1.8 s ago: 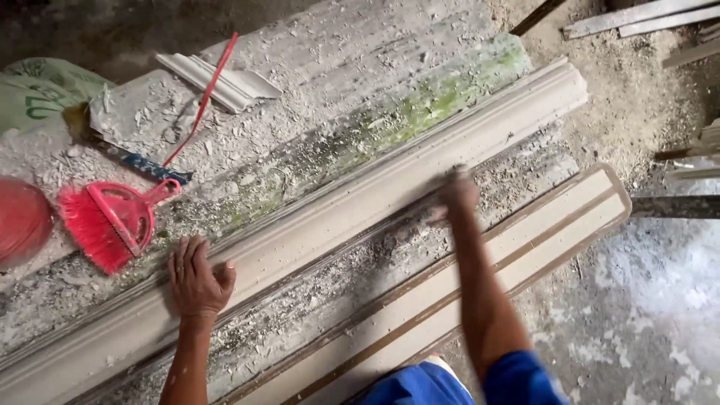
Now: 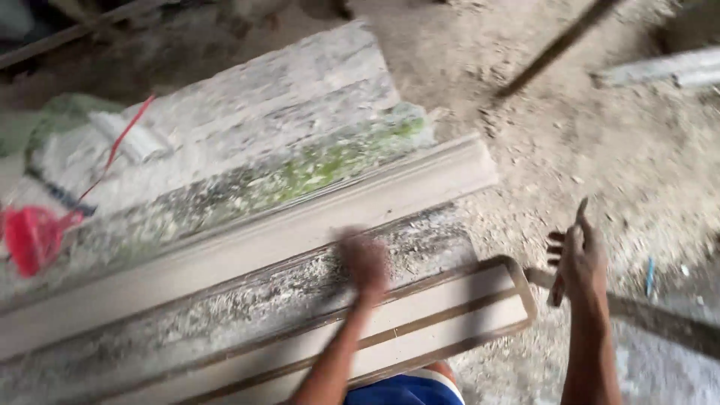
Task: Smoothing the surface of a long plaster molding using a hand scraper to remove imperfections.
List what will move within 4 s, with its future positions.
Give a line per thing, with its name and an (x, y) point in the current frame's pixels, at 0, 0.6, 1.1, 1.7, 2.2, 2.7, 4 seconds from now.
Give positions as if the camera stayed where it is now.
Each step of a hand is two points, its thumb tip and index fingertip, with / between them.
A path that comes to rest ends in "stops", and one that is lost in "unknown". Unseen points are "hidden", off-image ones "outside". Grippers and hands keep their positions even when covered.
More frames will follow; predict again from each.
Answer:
metal hand scraper: (569, 253) (269, 288) (223, 294) (335, 238) (319, 251) (183, 302) outside
left hand: (361, 257)/(346, 249) (232, 376)/(209, 378) (232, 364)/(200, 371) (220, 370)/(194, 373) (214, 373)/(185, 376) (213, 370)/(182, 376) outside
right hand: (571, 226)/(575, 213) (258, 296)/(278, 294) (218, 301)/(231, 298) (352, 253)/(343, 243) (333, 257)/(335, 246) (185, 318)/(200, 304) outside

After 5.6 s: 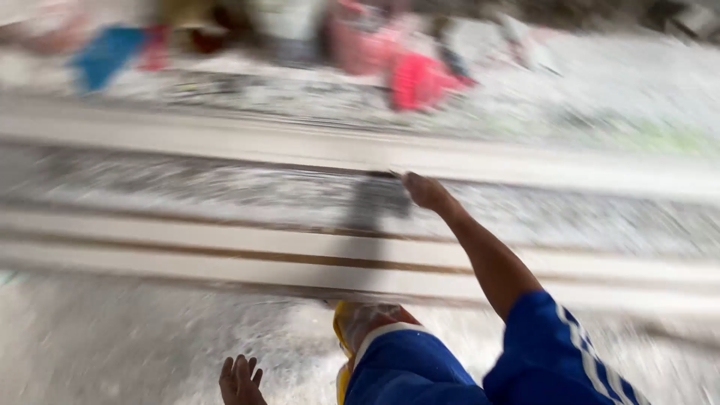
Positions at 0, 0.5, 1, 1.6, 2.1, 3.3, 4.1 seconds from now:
metal hand scraper: (401, 178) (654, 198) (717, 242) (716, 255) outside outside outside
right hand: (411, 186)/(400, 179) (654, 198)/(650, 198) outside outside/(716, 247) outside outside outside

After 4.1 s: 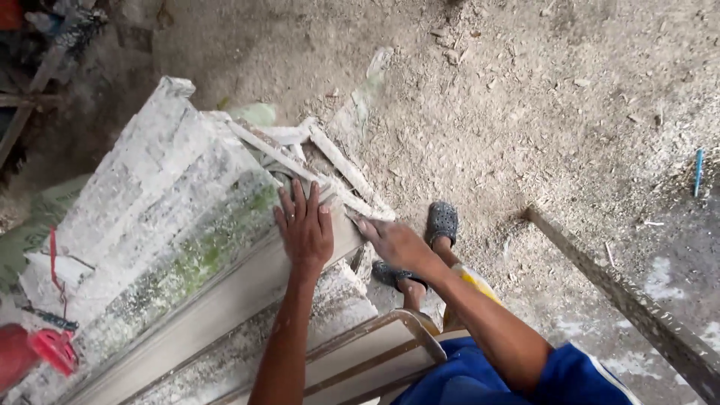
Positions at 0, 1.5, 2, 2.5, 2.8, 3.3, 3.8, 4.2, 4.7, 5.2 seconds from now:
metal hand scraper: (362, 222) (363, 182) (293, 230) (269, 226) (337, 164) (313, 192) (278, 221) (211, 269) (266, 211) (191, 269)
left hand: (324, 206)/(313, 183) (319, 207)/(298, 184) (199, 297)/(179, 312) (200, 300)/(176, 305) (186, 309)/(171, 310) (183, 314)/(181, 313) (195, 306)/(180, 316) (195, 309)/(178, 318) (187, 318)/(177, 322) (190, 318)/(181, 322)
right hand: (358, 222)/(359, 232) (357, 182)/(359, 178) (279, 249)/(296, 247) (274, 213)/(247, 216) (350, 169)/(317, 167) (308, 211)/(301, 196) (278, 239)/(283, 221) (212, 288)/(221, 273) (267, 232)/(277, 207) (201, 280)/(207, 283)

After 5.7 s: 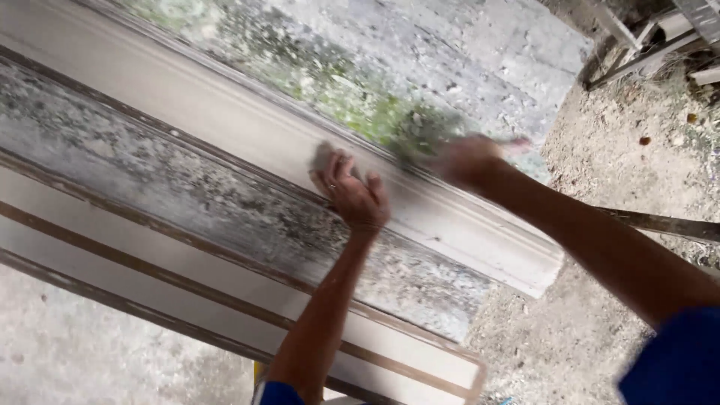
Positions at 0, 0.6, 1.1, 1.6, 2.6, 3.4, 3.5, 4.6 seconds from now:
metal hand scraper: (467, 153) (334, 93) (255, 66) outside outside outside outside outside
left hand: (374, 170)/(352, 155) (54, 31)/outside (57, 36)/outside outside outside outside outside outside
right hand: (429, 160)/(431, 163) (313, 101)/(309, 103) (233, 53)/(211, 52) outside outside outside outside outside

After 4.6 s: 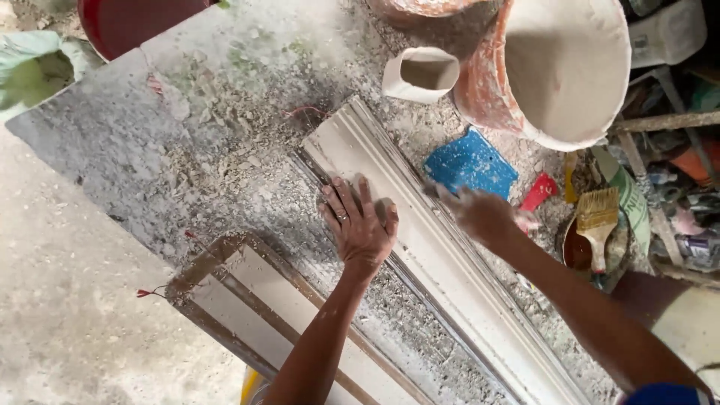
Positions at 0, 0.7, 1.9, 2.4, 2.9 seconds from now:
metal hand scraper: (467, 204) (406, 130) (548, 372) (433, 360) (415, 369)
left hand: (392, 201)/(360, 175) (393, 207)/(361, 179) (389, 211)/(359, 184) (333, 239)/(324, 248) outside/(256, 376)
right hand: (449, 201)/(433, 179) (386, 135)/(374, 114) (544, 383)/(541, 374) (440, 383)/(438, 354) (426, 392)/(425, 368)

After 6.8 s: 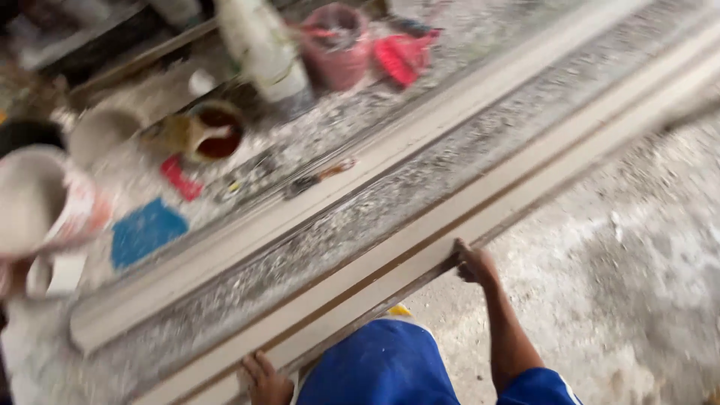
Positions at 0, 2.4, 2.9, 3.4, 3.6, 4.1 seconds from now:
metal hand scraper: (317, 178) (221, 344) (197, 301) (177, 266) (150, 280) (69, 311)
long brown mold with two white plaster strips: (416, 250) (407, 321) stops
right hand: (457, 237)/(459, 260) (207, 359)/(217, 336) unknown

